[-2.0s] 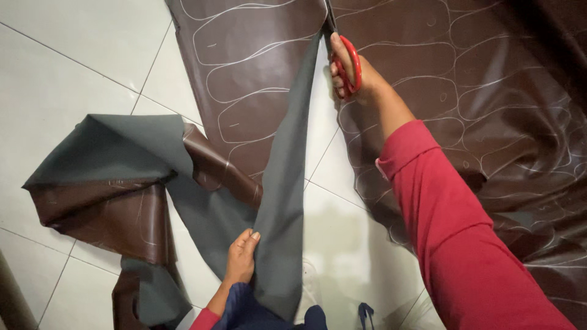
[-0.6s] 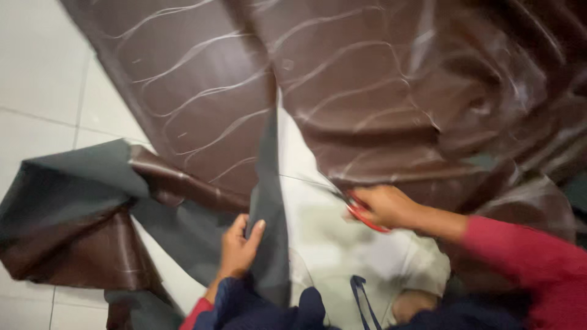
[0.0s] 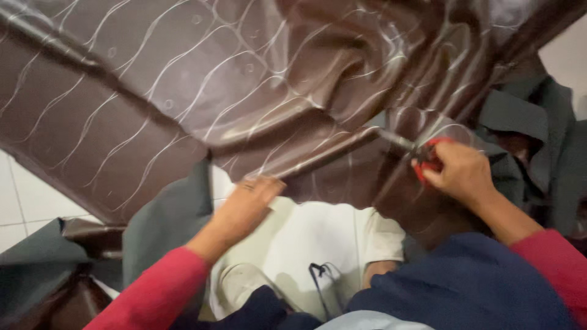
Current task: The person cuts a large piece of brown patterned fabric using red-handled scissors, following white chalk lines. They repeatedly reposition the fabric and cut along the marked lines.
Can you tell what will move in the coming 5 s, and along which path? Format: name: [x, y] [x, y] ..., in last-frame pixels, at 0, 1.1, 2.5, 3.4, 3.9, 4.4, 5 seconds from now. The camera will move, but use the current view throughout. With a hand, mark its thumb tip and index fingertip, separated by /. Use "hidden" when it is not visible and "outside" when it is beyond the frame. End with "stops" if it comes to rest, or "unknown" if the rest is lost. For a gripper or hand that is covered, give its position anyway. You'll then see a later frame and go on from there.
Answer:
red-handled scissors: [417, 152] [448, 101] [341, 167] [326, 159] [327, 159] [336, 153] [326, 140]
large brown chalk-marked fabric: [284, 92] [279, 66] [295, 122] [297, 120] [299, 122] [297, 123] [290, 113]
left hand: [265, 208]/[278, 184] [270, 268]/[282, 247] [339, 182]/[314, 157] [331, 194]/[311, 162] [330, 194]/[311, 162] [323, 198]/[307, 166] [324, 199]/[307, 168]
right hand: [420, 166]/[439, 159] [440, 114]/[450, 83] [339, 167]/[349, 188] [325, 157]/[325, 178] [326, 157]/[332, 177] [330, 156]/[345, 172] [323, 141]/[338, 158]

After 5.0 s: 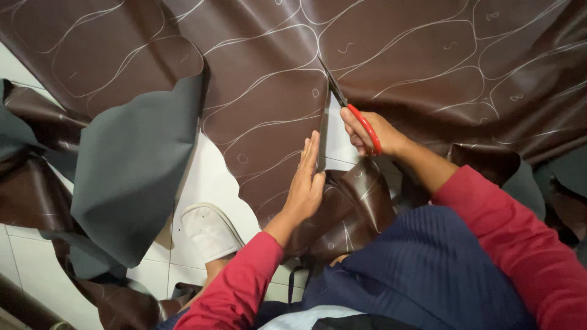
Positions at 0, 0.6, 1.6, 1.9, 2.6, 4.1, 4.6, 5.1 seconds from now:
red-handled scissors: [349, 110] [333, 96] [331, 96] [328, 73] [341, 65] [311, 28] [309, 19] [295, 2]
large brown chalk-marked fabric: [321, 60] [319, 52] [314, 42] [312, 32] [299, 14] outside outside outside
left hand: [319, 176]/[314, 135] [317, 179]/[308, 137] [310, 180]/[304, 138] [309, 180]/[302, 139] [295, 177]/[291, 147] [291, 180]/[286, 149] [287, 182]/[284, 150] [286, 183]/[281, 154]
right hand: [346, 110]/[353, 135] [332, 93]/[328, 123] [326, 93]/[327, 122] [326, 68]/[329, 101] [331, 66]/[351, 94] [301, 26]/[312, 61] [299, 14]/[315, 52] outside/[297, 38]

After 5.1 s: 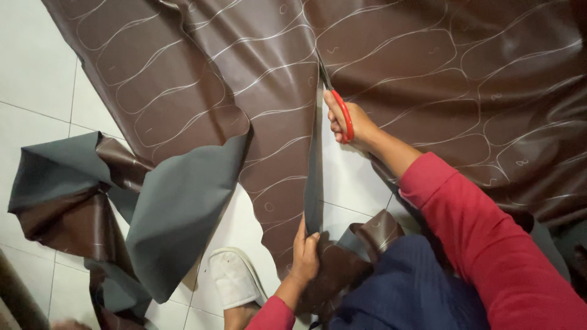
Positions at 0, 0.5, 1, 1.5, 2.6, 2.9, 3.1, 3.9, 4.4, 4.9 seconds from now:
red-handled scissors: [333, 95] [327, 83] [323, 82] [327, 81] [337, 57] [350, 108] [378, 148] [585, 265] [424, 177] [406, 172]
large brown chalk-marked fabric: [316, 69] [316, 68] [315, 69] [313, 67] [299, 66] [329, 78] [333, 84] [420, 69] [398, 43] [380, 38]
left hand: [314, 236]/[311, 208] [313, 239]/[310, 210] [310, 239]/[308, 212] [308, 238]/[307, 211] [301, 239]/[305, 217] [336, 278]/[322, 232] [338, 293]/[344, 254] [528, 217]/[549, 137] [155, 205]/[144, 185] [204, 228]/[184, 188]
right hand: [326, 91]/[332, 119] [321, 70]/[322, 98] [317, 74]/[319, 103] [318, 73]/[322, 103] [326, 61]/[349, 85] [341, 113]/[355, 127] [368, 155]/[380, 165] [547, 214]/[584, 219] [408, 187]/[436, 155] [416, 173]/[419, 160]

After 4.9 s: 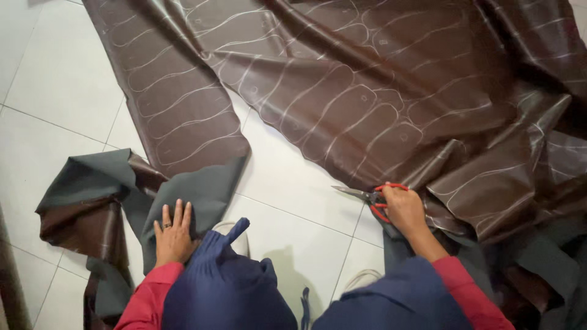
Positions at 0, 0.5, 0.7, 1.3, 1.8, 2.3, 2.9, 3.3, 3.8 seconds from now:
red-handled scissors: [374, 199] [348, 284] [351, 287] [447, 181] [398, 217] [351, 289] [398, 240] [381, 188] [410, 136]
large brown chalk-marked fabric: [349, 96] [329, 118] [324, 123] [321, 99] [309, 100] [293, 100] [284, 93] [282, 101] [305, 109]
left hand: [200, 237]/[189, 200] [158, 290]/[160, 273] [159, 281]/[157, 271] [286, 165]/[291, 135] [259, 164]/[266, 133] [204, 90]/[202, 82] [306, 219]/[325, 201] [252, 249]/[268, 245] [299, 172]/[285, 147]
right hand: [382, 201]/[383, 189] [350, 289]/[357, 280] [345, 297]/[353, 291] [432, 171]/[446, 186] [390, 226]/[404, 225] [337, 294]/[356, 299] [383, 239]/[403, 244] [375, 196]/[393, 184] [413, 149]/[427, 133]

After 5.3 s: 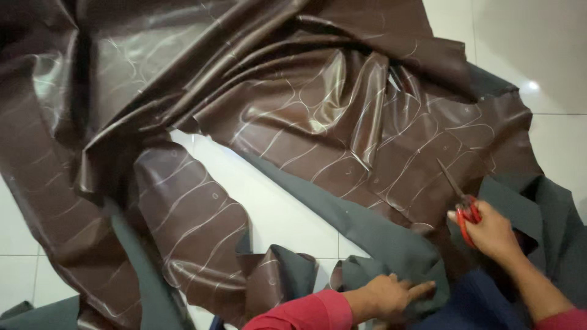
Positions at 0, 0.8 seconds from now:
red-handled scissors: [464, 204] [471, 217]
large brown chalk-marked fabric: [248, 105] [236, 103]
left hand: [407, 311]/[429, 285] [156, 322]/[144, 319]
right hand: [452, 216]/[470, 214] [463, 224]/[481, 216]

